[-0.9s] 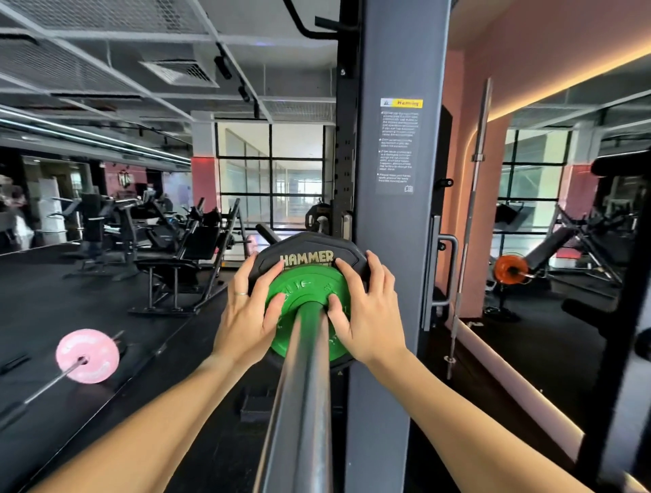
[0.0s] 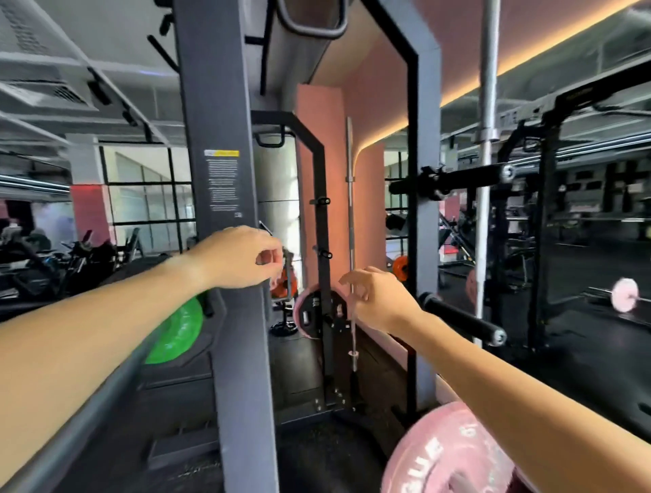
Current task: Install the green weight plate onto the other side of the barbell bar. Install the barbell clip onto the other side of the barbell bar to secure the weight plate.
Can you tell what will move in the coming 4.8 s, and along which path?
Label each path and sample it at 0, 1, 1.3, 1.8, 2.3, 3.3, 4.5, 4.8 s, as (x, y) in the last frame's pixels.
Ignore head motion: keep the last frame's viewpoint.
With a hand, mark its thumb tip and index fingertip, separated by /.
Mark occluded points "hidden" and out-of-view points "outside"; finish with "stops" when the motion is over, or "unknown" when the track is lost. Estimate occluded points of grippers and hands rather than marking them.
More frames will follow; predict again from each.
black barbell clip: (431, 183) (431, 183) (431, 183) (431, 183) (440, 184) (501, 186) (89, 330) (2, 478)
left hand: (283, 267)/(281, 270) (456, 262)/(456, 261) (442, 220)/(443, 215) (439, 166)/(424, 166) (447, 153)/(443, 165) (509, 159)/(508, 157) (61, 240)/(14, 199) outside
right hand: (361, 296)/(345, 284) (530, 273)/(509, 253) (533, 221)/(521, 212) (489, 148)/(471, 160) (468, 138)/(450, 167) (538, 162)/(521, 171) (122, 265)/(100, 283) (3, 457)/(12, 443)

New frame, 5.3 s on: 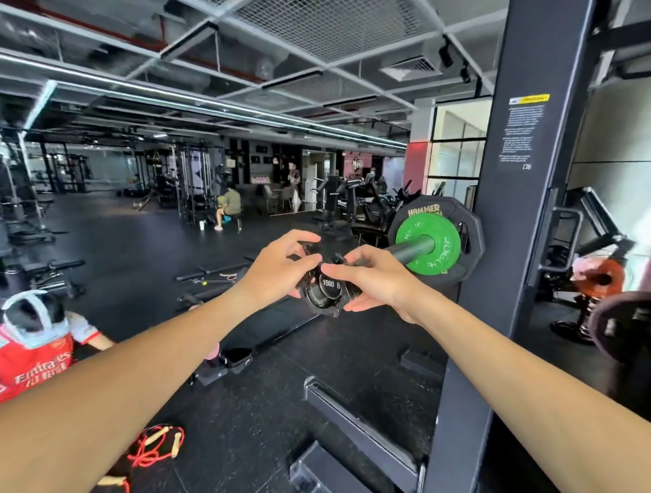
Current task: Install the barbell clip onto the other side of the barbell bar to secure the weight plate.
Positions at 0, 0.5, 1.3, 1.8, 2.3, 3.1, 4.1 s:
black barbell clip: (328, 283) (351, 267) (403, 244) (416, 233) (415, 235) stops
left hand: (318, 255)/(321, 240) (341, 240)/(344, 235) (371, 220)/(388, 241) (405, 208)/(417, 221) (407, 211)/(425, 215) (404, 213)/(419, 226) (450, 230)/(455, 217)
right hand: (321, 266)/(341, 266) (357, 260)/(369, 253) (408, 239)/(411, 237) (426, 236)/(431, 235) (426, 210)/(438, 233) (436, 228)/(439, 234) (472, 247)/(475, 251)

